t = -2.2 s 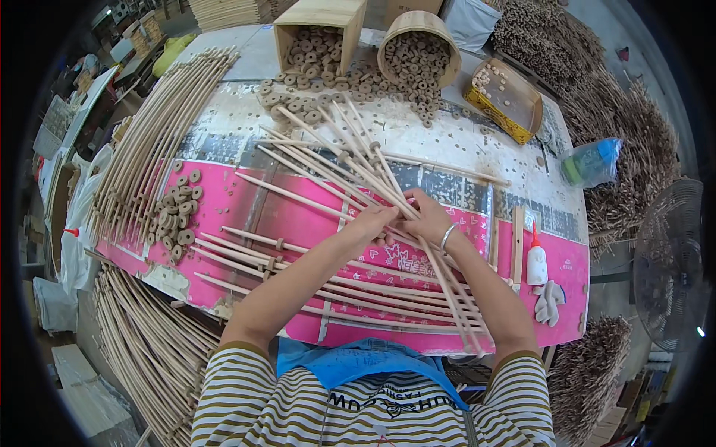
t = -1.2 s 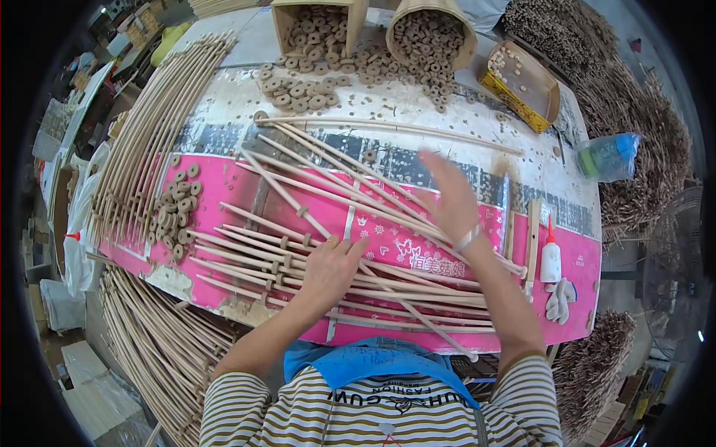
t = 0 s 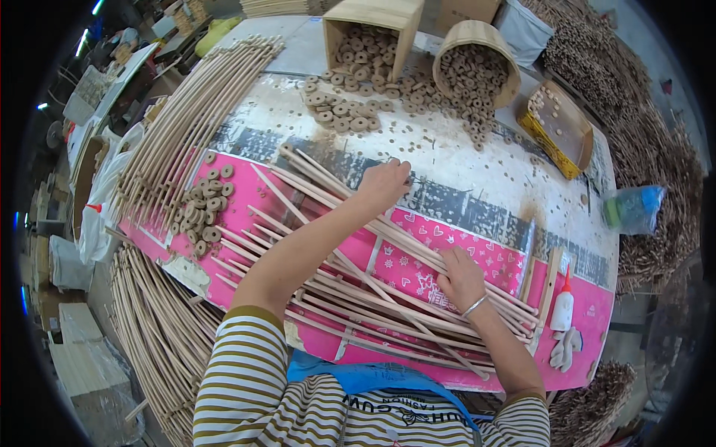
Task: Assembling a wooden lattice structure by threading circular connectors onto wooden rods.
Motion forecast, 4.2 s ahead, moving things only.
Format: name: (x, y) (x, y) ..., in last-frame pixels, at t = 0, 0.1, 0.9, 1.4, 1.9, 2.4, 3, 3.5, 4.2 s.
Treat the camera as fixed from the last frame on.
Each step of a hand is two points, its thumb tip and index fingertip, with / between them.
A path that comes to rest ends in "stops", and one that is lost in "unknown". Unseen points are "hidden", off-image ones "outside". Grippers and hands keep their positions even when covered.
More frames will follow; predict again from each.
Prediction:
bundle of wooden rods: (408, 242) (411, 243) (452, 171) (449, 185) (445, 192) (431, 199) (436, 211) (433, 222) (455, 172)
wooden rod with ring: hidden hidden hidden (432, 204) (431, 211) (422, 219) (409, 262) stops
small brown ring connector: (407, 179) (406, 176) (301, 134) (305, 134) (304, 135) hidden hidden hidden hidden
left hand: (404, 191)/(400, 175) (408, 183)/(399, 173) (305, 118)/(309, 114) (306, 110)/(312, 113) (305, 113)/(311, 119) (360, 186)/(358, 185) (282, 117)/(291, 109) (295, 118)/(299, 112) (307, 173)/(299, 177)
right hand: (442, 274)/(443, 253) (444, 272)/(444, 253) (489, 235)/(486, 227) (494, 265)/(486, 255) (491, 271)/(486, 260) (447, 236)/(446, 231) (475, 277)/(473, 270) (474, 291)/(471, 283) (459, 205)/(460, 203)

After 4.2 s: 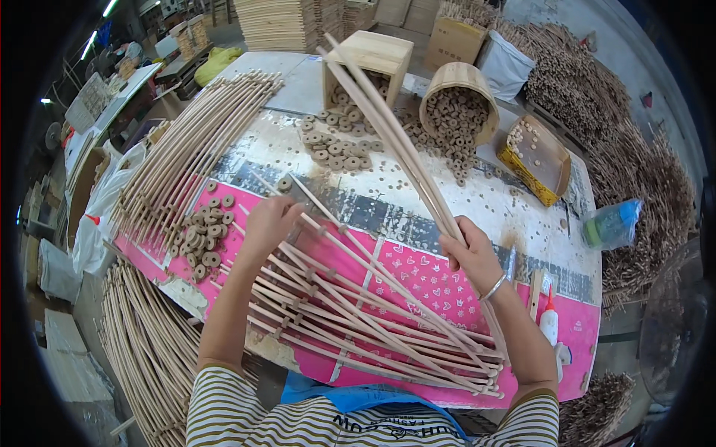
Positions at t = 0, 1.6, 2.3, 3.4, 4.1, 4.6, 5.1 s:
bundle of wooden rods: (436, 207) (511, 241) (516, 247) (511, 252) (472, 245) (458, 254) (451, 258)
handful of brown ring connectors: hidden hidden (449, 172) hidden (382, 162) (363, 164) (355, 170)
left hand: (303, 209)/(295, 212) (374, 151)/(377, 141) (453, 184)/(455, 172) (446, 178)/(446, 168) (380, 139)/(393, 148) (359, 143)/(370, 150) (353, 154)/(358, 158)
right hand: (441, 236)/(442, 234) (512, 292)/(506, 290) (516, 299)/(510, 299) (511, 302)/(506, 302) (489, 306)/(484, 306) (476, 317)/(472, 317) (473, 320)/(470, 320)

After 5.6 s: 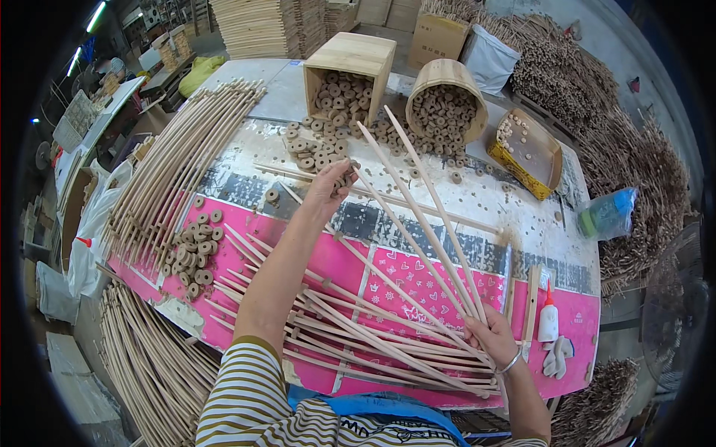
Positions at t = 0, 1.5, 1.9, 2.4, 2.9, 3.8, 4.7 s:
bundle of wooden rods: (445, 259) (399, 251) (398, 278) (393, 276) (386, 253) (425, 249) (412, 254)
handful of brown ring connectors: (343, 179) (265, 210) (271, 203) (264, 203) stops
left hand: (344, 160)/(347, 163) (264, 195)/(268, 188) (272, 187)/(273, 178) (270, 196)/(267, 178) (307, 229)/(311, 221) (269, 198)/(262, 195) (257, 182)/(268, 175)
right hand: (468, 319)/(464, 320) (431, 295)/(427, 292) (432, 317)/(429, 318) (427, 315)/(424, 317) (406, 278)/(399, 273) (445, 290)/(438, 283) (437, 301)/(431, 296)

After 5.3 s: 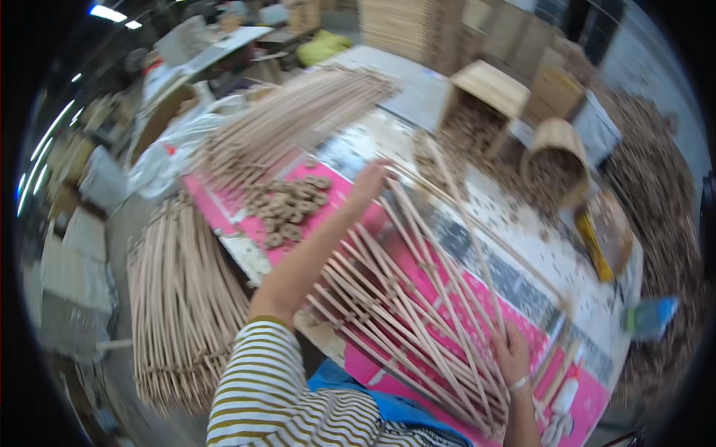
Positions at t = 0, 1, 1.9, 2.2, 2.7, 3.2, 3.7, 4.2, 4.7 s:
bundle of wooden rods: (486, 274) (491, 256) (483, 275) (485, 302) (480, 297) (468, 277) (463, 269) stops
handful of brown ring connectors: hidden hidden (365, 195) (355, 188) (353, 191) (397, 218) (397, 221) (401, 228) (401, 233)
left hand: (384, 167)/(394, 162) (399, 173)/(398, 172) (368, 178)/(377, 180) (357, 173)/(364, 169) (352, 166)/(369, 167) (408, 201)/(417, 201) (402, 197)/(418, 206) (406, 206)/(422, 214) (411, 211)/(425, 220)
right hand: (496, 334)/(494, 330) (511, 329)/(507, 324) (489, 315)/(488, 300) (488, 340)/(486, 322) (480, 341)/(478, 323) (479, 317)/(477, 303) (471, 308)/(469, 295) stops

